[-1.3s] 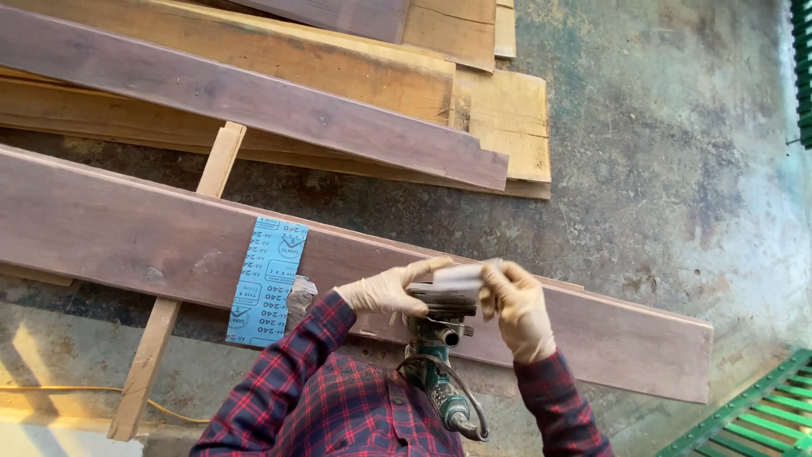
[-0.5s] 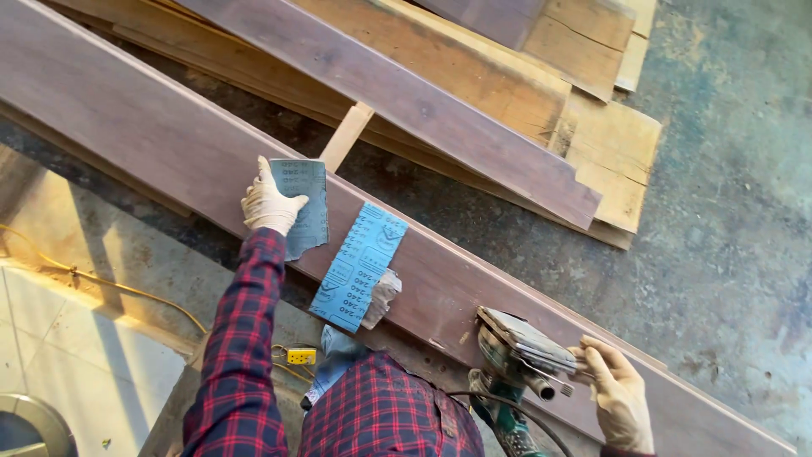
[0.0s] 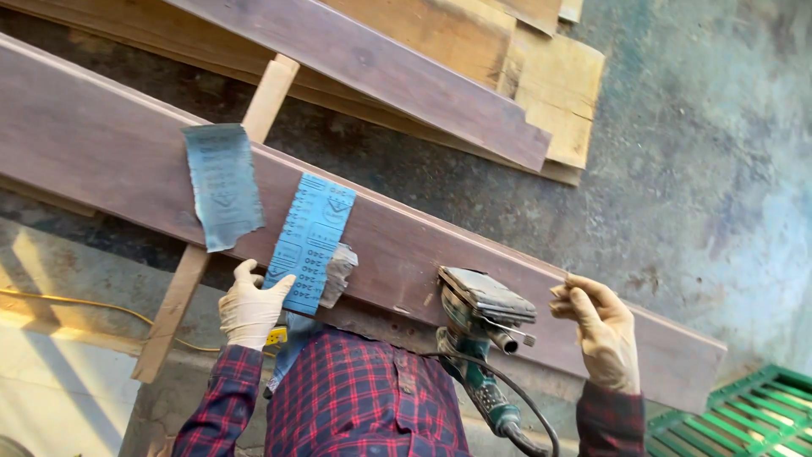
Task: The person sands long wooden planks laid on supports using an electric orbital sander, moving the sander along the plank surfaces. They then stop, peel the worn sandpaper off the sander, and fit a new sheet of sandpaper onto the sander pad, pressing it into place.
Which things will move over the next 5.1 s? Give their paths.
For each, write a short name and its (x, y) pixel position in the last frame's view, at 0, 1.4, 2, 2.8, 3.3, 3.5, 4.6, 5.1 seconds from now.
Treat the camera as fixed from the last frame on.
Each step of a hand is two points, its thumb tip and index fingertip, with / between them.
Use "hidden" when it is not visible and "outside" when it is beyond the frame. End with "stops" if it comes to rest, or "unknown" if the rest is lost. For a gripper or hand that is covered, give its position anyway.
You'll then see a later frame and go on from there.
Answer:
green electric orbital sander: (477, 333) (477, 333) (477, 355) (469, 352) stops
new blue-backed 240-grit sandpaper sheet: (310, 244) (595, 242) (551, 253) (523, 254) (511, 260) (509, 278) (521, 264) (527, 270)
left hand: (292, 278)/(254, 260) (568, 322)/(559, 307) (497, 306)/(501, 285) (484, 306)/(476, 295) (482, 305)/(478, 302) (485, 304)/(475, 264) (487, 297)/(486, 299) (491, 297)/(485, 310)
right hand: (577, 293)/(568, 280) (570, 283)/(549, 277) (546, 291)/(534, 279) (530, 301)/(519, 297) (524, 295)/(518, 294) (523, 296)/(519, 286) (536, 308)/(540, 272) (541, 335)/(529, 302)

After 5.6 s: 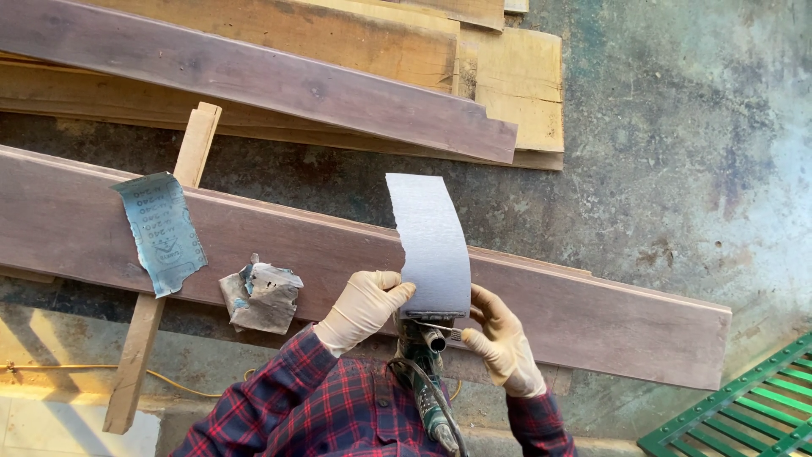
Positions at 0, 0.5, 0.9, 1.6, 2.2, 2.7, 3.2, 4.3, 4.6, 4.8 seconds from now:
new blue-backed 240-grit sandpaper sheet: (431, 244) (431, 246) (425, 251) (427, 252) (423, 253) (427, 260) (429, 258) (428, 259) (428, 264) (425, 258)
left hand: (413, 286)/(407, 306) (411, 290)/(406, 307) (406, 295)/(407, 301) (409, 297)/(404, 310) (404, 296)/(401, 305) (411, 295)/(408, 301) (412, 296)/(409, 303) (424, 336)/(426, 283) (424, 332)/(424, 282) (423, 331)/(420, 286)
right hand: (465, 334)/(463, 286) (453, 334)/(460, 287) (450, 335)/(459, 293) (449, 334)/(454, 342) (466, 325)/(464, 304) (462, 330)/(467, 301) (453, 346)/(466, 302) (456, 333)/(456, 297) (457, 336)/(456, 302) (452, 337)/(453, 304)

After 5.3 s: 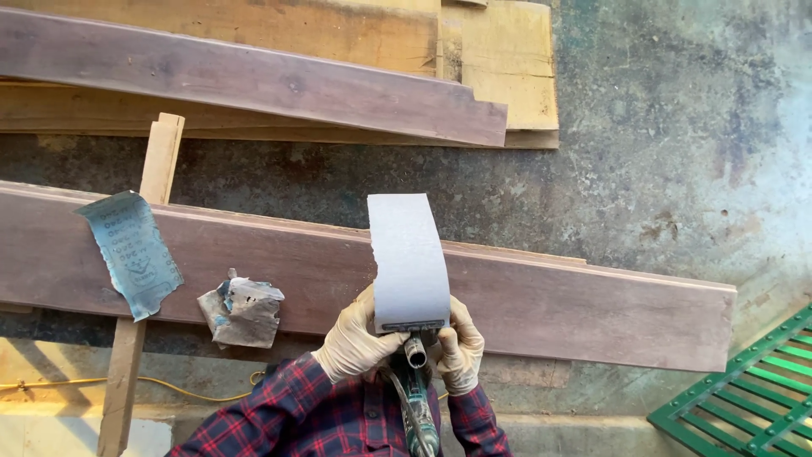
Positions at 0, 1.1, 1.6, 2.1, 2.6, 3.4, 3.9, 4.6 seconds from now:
green electric orbital sander: (409, 358) (407, 363) (419, 351) (408, 345) (409, 342) (454, 362) (395, 338) (343, 359)
new blue-backed 240-grit sandpaper sheet: (409, 260) (418, 261) (383, 301) (263, 402) (282, 342) (353, 280) (378, 252) (345, 271)
left hand: (409, 334)/(408, 286) (382, 285)/(405, 297) (365, 304)/(387, 319) (372, 303)/(396, 318) (376, 269)/(390, 276) (361, 305)/(399, 313) (366, 270)/(403, 273) (326, 284)/(358, 293)
right hand: (442, 329)/(442, 298) (377, 400)/(396, 362) (413, 392)/(394, 363) (448, 389)/(432, 342) (418, 390)/(433, 350) (448, 413)/(495, 364) (366, 403)/(447, 383) (314, 432)/(373, 375)

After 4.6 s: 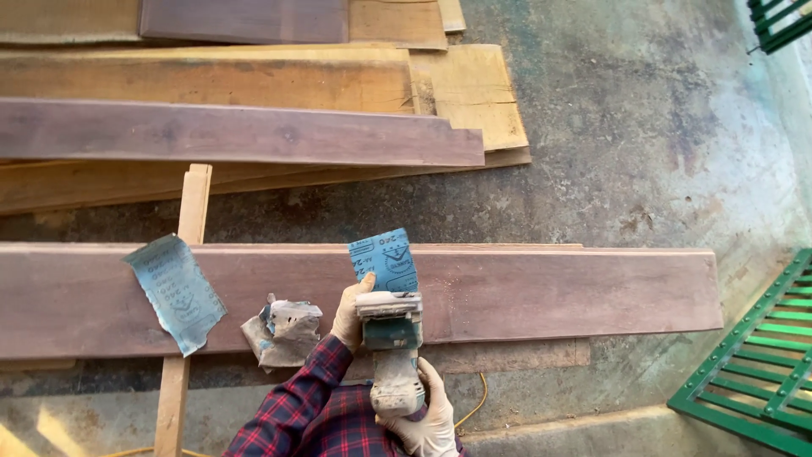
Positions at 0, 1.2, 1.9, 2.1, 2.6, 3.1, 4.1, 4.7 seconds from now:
green electric orbital sander: (392, 343) (411, 368) (398, 369) (399, 370) (398, 375) (404, 368) (413, 375) (422, 380)
new blue-backed 240-grit sandpaper sheet: (383, 260) (416, 293) (404, 315) (402, 318) (402, 320) (411, 316) (423, 317) (418, 316)
left hand: (369, 273)/(396, 281) (398, 301)/(405, 316) (401, 347)/(403, 310) (404, 349)/(403, 313) (406, 347)/(395, 314) (409, 355)/(404, 312) (396, 363)/(413, 306) (392, 379)/(409, 320)
right hand: (376, 417)/(421, 357) (395, 439)/(431, 375) (424, 333)/(422, 346) (428, 334)/(424, 338) (429, 338)/(424, 333) (461, 339)/(454, 331) (453, 335)/(457, 328) (424, 349)/(424, 327)

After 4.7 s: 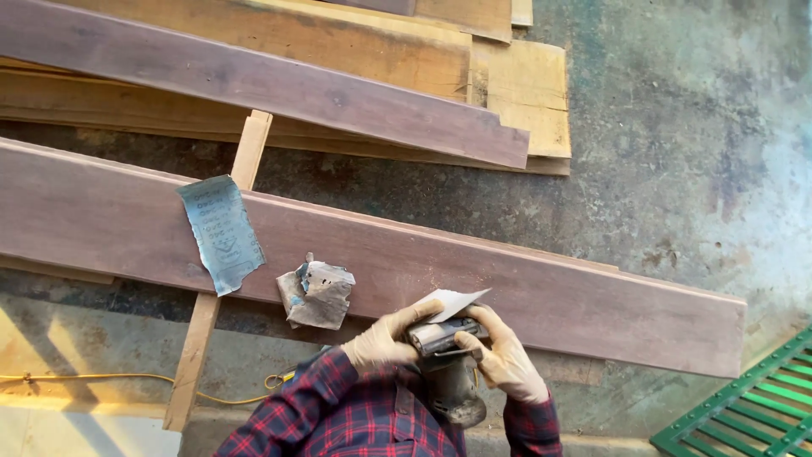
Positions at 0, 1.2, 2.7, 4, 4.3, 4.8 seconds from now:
new blue-backed 240-grit sandpaper sheet: (450, 303) (441, 300) (447, 317) (451, 316) (451, 317) (450, 323)
small torn sandpaper scrap: hidden (518, 175) (458, 226) stops
left hand: (417, 360)/(439, 305) (423, 359)/(412, 276) (431, 355)/(444, 313) (419, 325)/(433, 322) (423, 323)/(439, 311) (430, 325)/(453, 306)
right hand: (455, 337)/(456, 315) (527, 271)/(537, 248) (482, 327)/(462, 314) (473, 318)/(462, 303) (474, 317)/(463, 304) (475, 321)/(467, 311)

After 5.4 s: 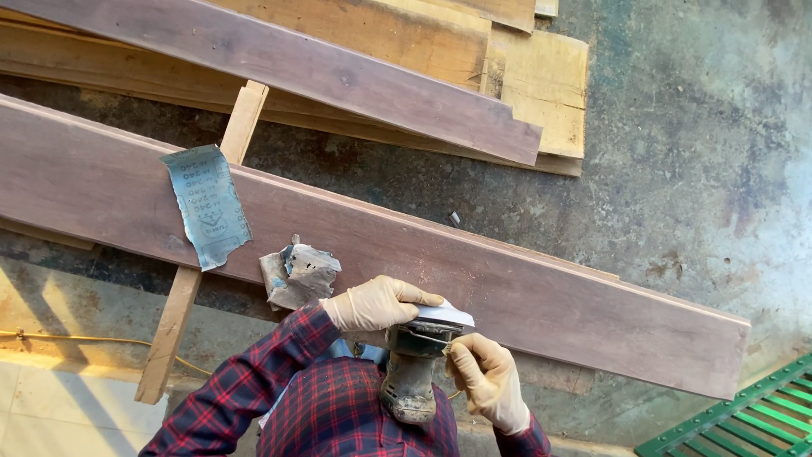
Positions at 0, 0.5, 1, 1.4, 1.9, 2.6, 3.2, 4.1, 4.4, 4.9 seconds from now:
green electric orbital sander: (415, 363) (411, 369) (414, 370) (413, 366) (415, 367) (412, 368) (412, 371) (412, 379) stops
new blue-backed 240-grit sandpaper sheet: (444, 315) (448, 321) (440, 313) (449, 318) (450, 320) (444, 321) (446, 325) (453, 336) (455, 331) (443, 333)
left hand: (415, 314)/(441, 306) (409, 318)/(436, 320) (421, 324)/(442, 326) (428, 315)/(448, 312) (440, 323)/(459, 311) (438, 321)/(462, 313) (444, 333)/(467, 318) (443, 335)/(460, 324) (445, 327)/(452, 322) (425, 326)/(442, 320)
right hand: (455, 346)/(448, 357) (448, 355)/(444, 357) (449, 357)/(447, 346) (456, 356)/(452, 345) (454, 354)/(450, 345) (453, 348)/(452, 346) (456, 346)/(457, 344) (456, 360)/(458, 355) (480, 346)/(474, 328) (468, 343)/(462, 326)

